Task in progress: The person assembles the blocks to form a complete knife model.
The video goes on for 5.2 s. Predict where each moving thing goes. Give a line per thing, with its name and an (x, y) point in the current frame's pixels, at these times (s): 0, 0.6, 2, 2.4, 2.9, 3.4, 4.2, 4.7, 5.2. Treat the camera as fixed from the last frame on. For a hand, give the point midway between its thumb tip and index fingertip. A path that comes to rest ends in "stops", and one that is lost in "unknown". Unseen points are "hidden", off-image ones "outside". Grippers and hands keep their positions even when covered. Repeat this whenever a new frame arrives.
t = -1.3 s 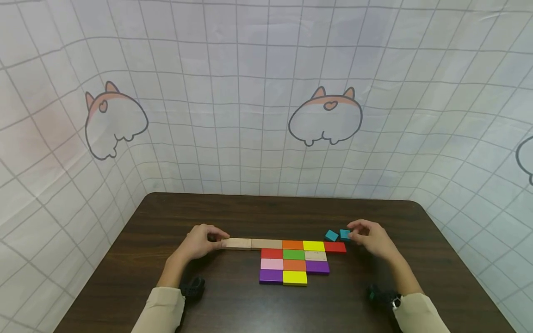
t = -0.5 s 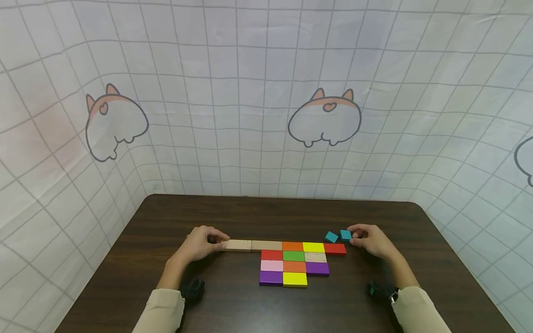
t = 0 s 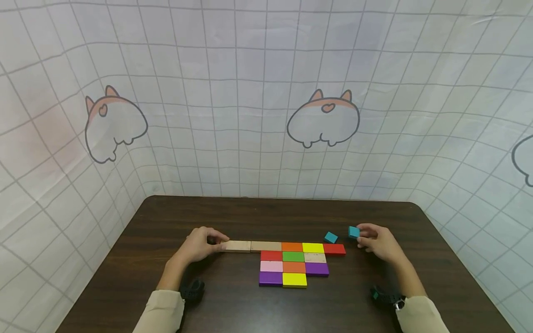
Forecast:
small teal square block: (354, 232) (361, 242) (342, 259) (338, 261) (338, 262) (337, 261) (332, 259) stops
right hand: (352, 231) (360, 239) (340, 256) (338, 257) (338, 258) (337, 257) (332, 255) stops

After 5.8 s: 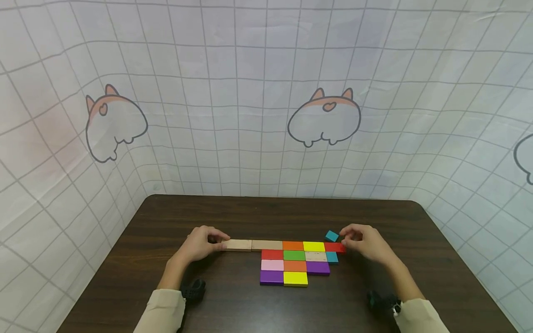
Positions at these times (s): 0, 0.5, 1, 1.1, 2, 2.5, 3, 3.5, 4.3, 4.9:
small teal square block: (331, 236) (331, 236) (330, 234) (331, 233) (331, 232) (339, 228) (346, 240) (338, 263) (323, 277) (320, 279)
right hand: (338, 236) (330, 231) (328, 226) (329, 225) (330, 228) (338, 225) (344, 237) (337, 260) (323, 274) (321, 274)

